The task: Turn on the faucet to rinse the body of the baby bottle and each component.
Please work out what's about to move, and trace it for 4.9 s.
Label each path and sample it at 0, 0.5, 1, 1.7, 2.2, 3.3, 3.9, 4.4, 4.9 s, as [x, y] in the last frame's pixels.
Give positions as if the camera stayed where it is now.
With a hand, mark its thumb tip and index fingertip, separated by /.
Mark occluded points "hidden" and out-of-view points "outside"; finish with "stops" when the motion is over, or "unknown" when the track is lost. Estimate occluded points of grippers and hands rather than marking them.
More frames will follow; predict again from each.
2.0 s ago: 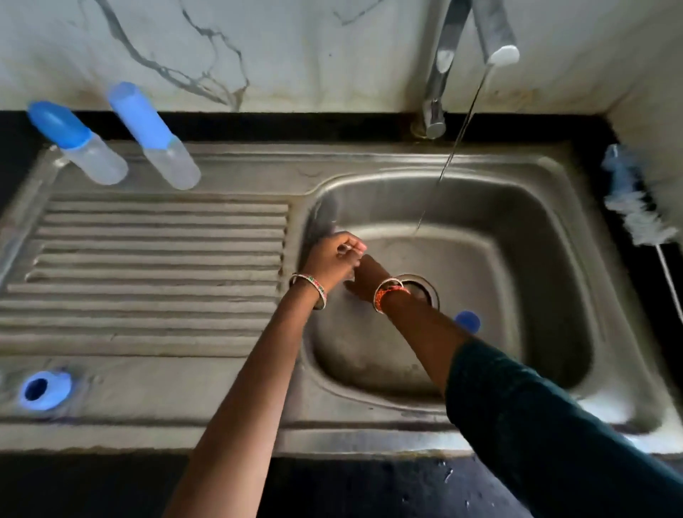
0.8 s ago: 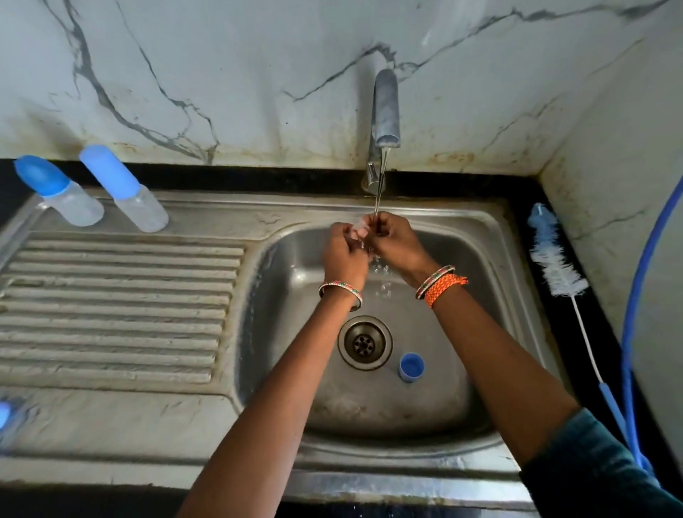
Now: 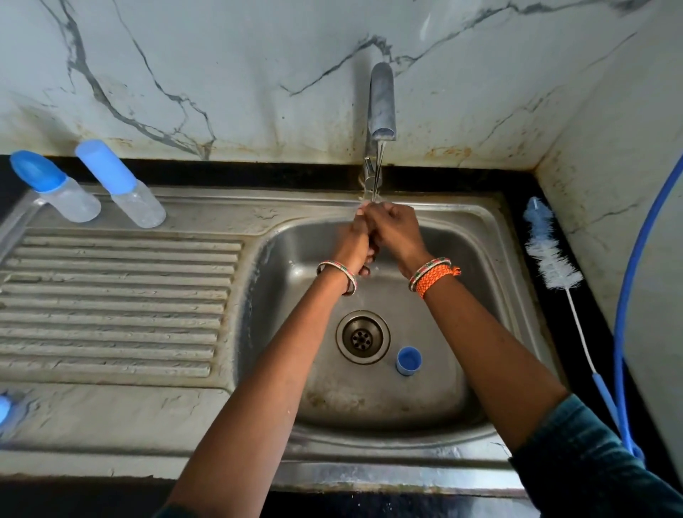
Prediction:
clear silicone bottle nipple: [365, 230] [367, 230] [363, 222] [372, 232] [359, 226] [360, 261] [358, 250] [358, 250] [361, 256]
left hand: [360, 207]/[378, 240] [358, 225]/[367, 228] [357, 216]/[359, 222] [366, 227]/[375, 227] [358, 223]/[380, 227] [329, 264]/[341, 263] [330, 264]/[342, 261] [328, 268]/[338, 266] [323, 270]/[336, 264]
right hand: [365, 202]/[367, 225] [364, 206]/[360, 231] [363, 197]/[364, 221] [376, 239]/[368, 231] [348, 222]/[357, 213] [352, 270]/[355, 255] [361, 256]/[363, 242] [355, 259]/[356, 245] [355, 265]/[358, 253]

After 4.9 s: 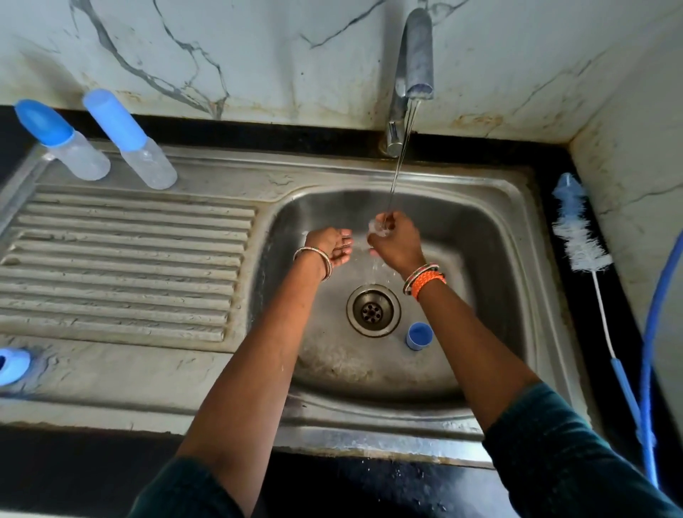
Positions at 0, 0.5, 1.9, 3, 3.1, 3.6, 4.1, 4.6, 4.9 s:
clear silicone bottle nipple: [378, 228] [383, 209] [102, 369] [75, 372] stops
light blue bottle cap: [419, 335] [419, 335] [419, 335] hidden hidden [381, 241] [390, 191] [390, 182] [379, 183]
left hand: [338, 241]/[352, 235] [336, 238]/[351, 235] [27, 296]/[33, 289] [344, 298]/[359, 300] [350, 294]/[362, 297] [372, 235]/[368, 230] [382, 179]/[384, 177] [380, 170]/[387, 174] [372, 171]/[389, 168]
right hand: [371, 237]/[375, 225] [378, 216]/[386, 198] [86, 380]/[106, 344] [399, 336]/[409, 333] [407, 336]/[411, 329] [394, 230]/[381, 220] [396, 167]/[383, 178] [410, 150]/[389, 180] [392, 164]/[390, 172]

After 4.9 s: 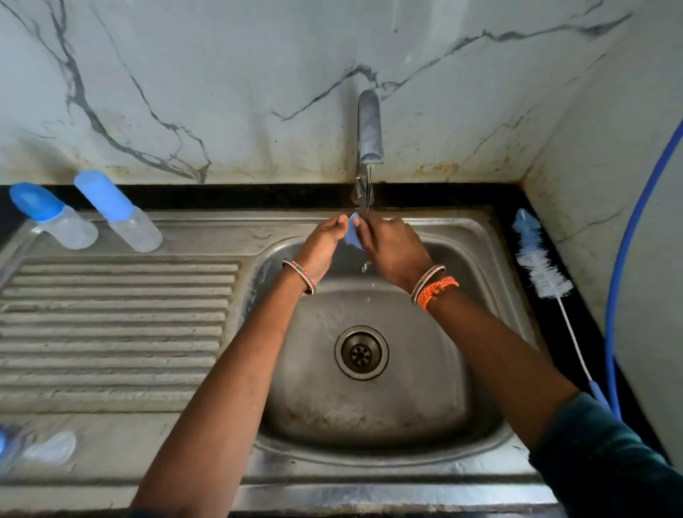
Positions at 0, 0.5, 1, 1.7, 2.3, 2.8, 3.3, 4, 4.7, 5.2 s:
light blue bottle cap: [353, 231] [356, 231] [369, 227] [371, 228] [354, 212] [367, 226] [369, 222] [363, 230] [359, 235] [357, 237]
left hand: [344, 222]/[359, 218] [344, 237]/[355, 239] [354, 218]/[363, 229] [352, 217]/[359, 221] [355, 213]/[366, 214] [357, 201]/[376, 228] [367, 212]/[383, 239] [366, 221]/[369, 225] [345, 223]/[353, 224] [356, 225]/[367, 235]
right hand: [360, 215]/[360, 222] [362, 214]/[368, 229] [359, 251]/[358, 244] [348, 222]/[346, 217] [361, 196]/[347, 207] [377, 197]/[361, 221] [370, 199]/[367, 247] [353, 246]/[356, 228] [351, 216]/[348, 223] [363, 216]/[364, 233]

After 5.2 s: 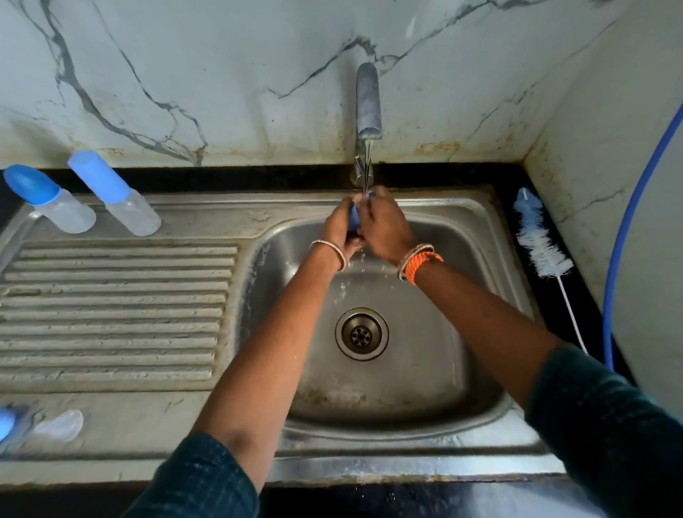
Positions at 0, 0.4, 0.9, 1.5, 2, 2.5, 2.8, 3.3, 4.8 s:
light blue bottle cap: [355, 216] [346, 229] [349, 214] [361, 232] [357, 231] [358, 253] [359, 243] [360, 236] [362, 249]
left hand: [354, 205]/[366, 216] [345, 227]/[345, 252] [340, 210]/[356, 223] [320, 248]/[333, 248] [336, 239]/[342, 243] [324, 272]/[339, 271] [319, 271]/[336, 271] [320, 272]/[336, 273] [325, 270]/[337, 267]
right hand: [362, 196]/[363, 214] [350, 247]/[357, 239] [358, 235]/[348, 216] [352, 247]/[358, 246] [362, 223]/[344, 237] [349, 262]/[361, 244] [344, 251]/[359, 234] [346, 245]/[358, 224] [350, 254]/[359, 237]

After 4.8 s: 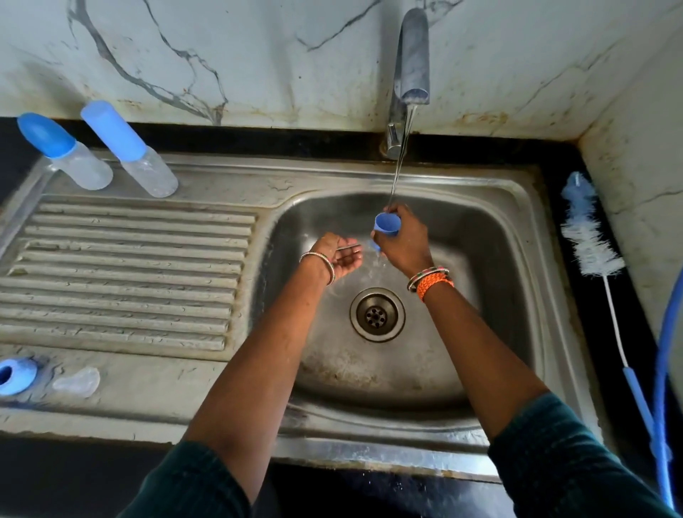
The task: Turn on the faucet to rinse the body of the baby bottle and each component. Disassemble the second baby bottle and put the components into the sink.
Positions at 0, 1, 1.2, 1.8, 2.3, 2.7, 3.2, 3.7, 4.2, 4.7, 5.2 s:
light blue bottle cap: [386, 228] [389, 202] [396, 221] [246, 316] [134, 391] [137, 386] stops
light blue bottle cap: [112, 129] [112, 129] [112, 129] [112, 129] [112, 129] [112, 129] [112, 129] [112, 129] [112, 129] [112, 129] [94, 117]
left hand: [345, 247]/[358, 245] [349, 239]/[367, 237] [365, 234]/[373, 214] [223, 303]/[230, 313] [115, 382]/[116, 378] [225, 316]/[234, 291] [385, 246]/[390, 245] [384, 225]/[388, 219] [345, 329]/[340, 315] [179, 203]/[183, 185] [134, 166]/[126, 147]
right hand: [373, 232]/[384, 215] [393, 193]/[405, 188] [407, 214]/[385, 219] [245, 292]/[256, 302] [129, 386]/[152, 374] [263, 288]/[260, 290] [376, 129]/[403, 135] [427, 177]/[448, 162] [362, 336]/[369, 336] [229, 233]/[242, 220] [78, 124]/[104, 113]

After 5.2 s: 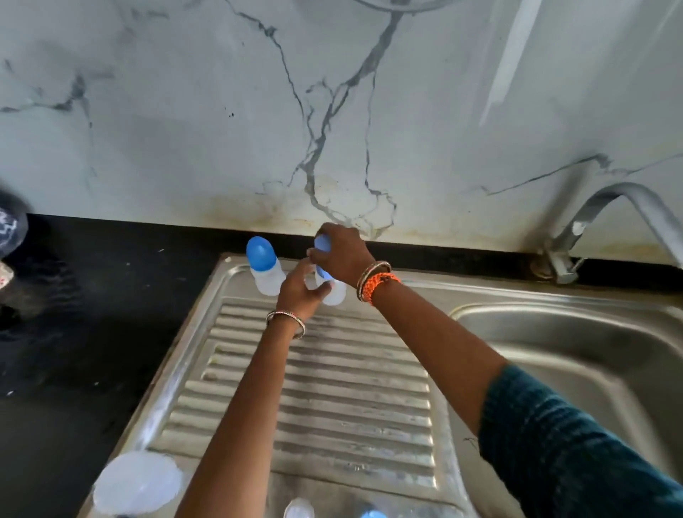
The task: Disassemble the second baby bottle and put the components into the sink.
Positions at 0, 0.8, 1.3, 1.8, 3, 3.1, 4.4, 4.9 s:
clear baby bottle with blue collar and nipple: [330, 287] [578, 402] [551, 398] [516, 409] [608, 382] [601, 381] [591, 386] [559, 387]
light blue bottle cap: [322, 246] outside outside [622, 434] outside outside hidden hidden
left hand: [331, 282]/[321, 264] [682, 464]/[637, 397] [625, 396]/[599, 377] [564, 401]/[541, 389] [672, 449]/[611, 361] [636, 427]/[611, 371] [573, 376]/[584, 405] [543, 373]/[563, 402]
right hand: [308, 251]/[322, 240] outside/[673, 399] outside/[664, 368] [612, 437]/[626, 439] [666, 373]/[653, 394] [667, 373]/[657, 400] [671, 380]/[666, 409] [621, 407]/[627, 404]

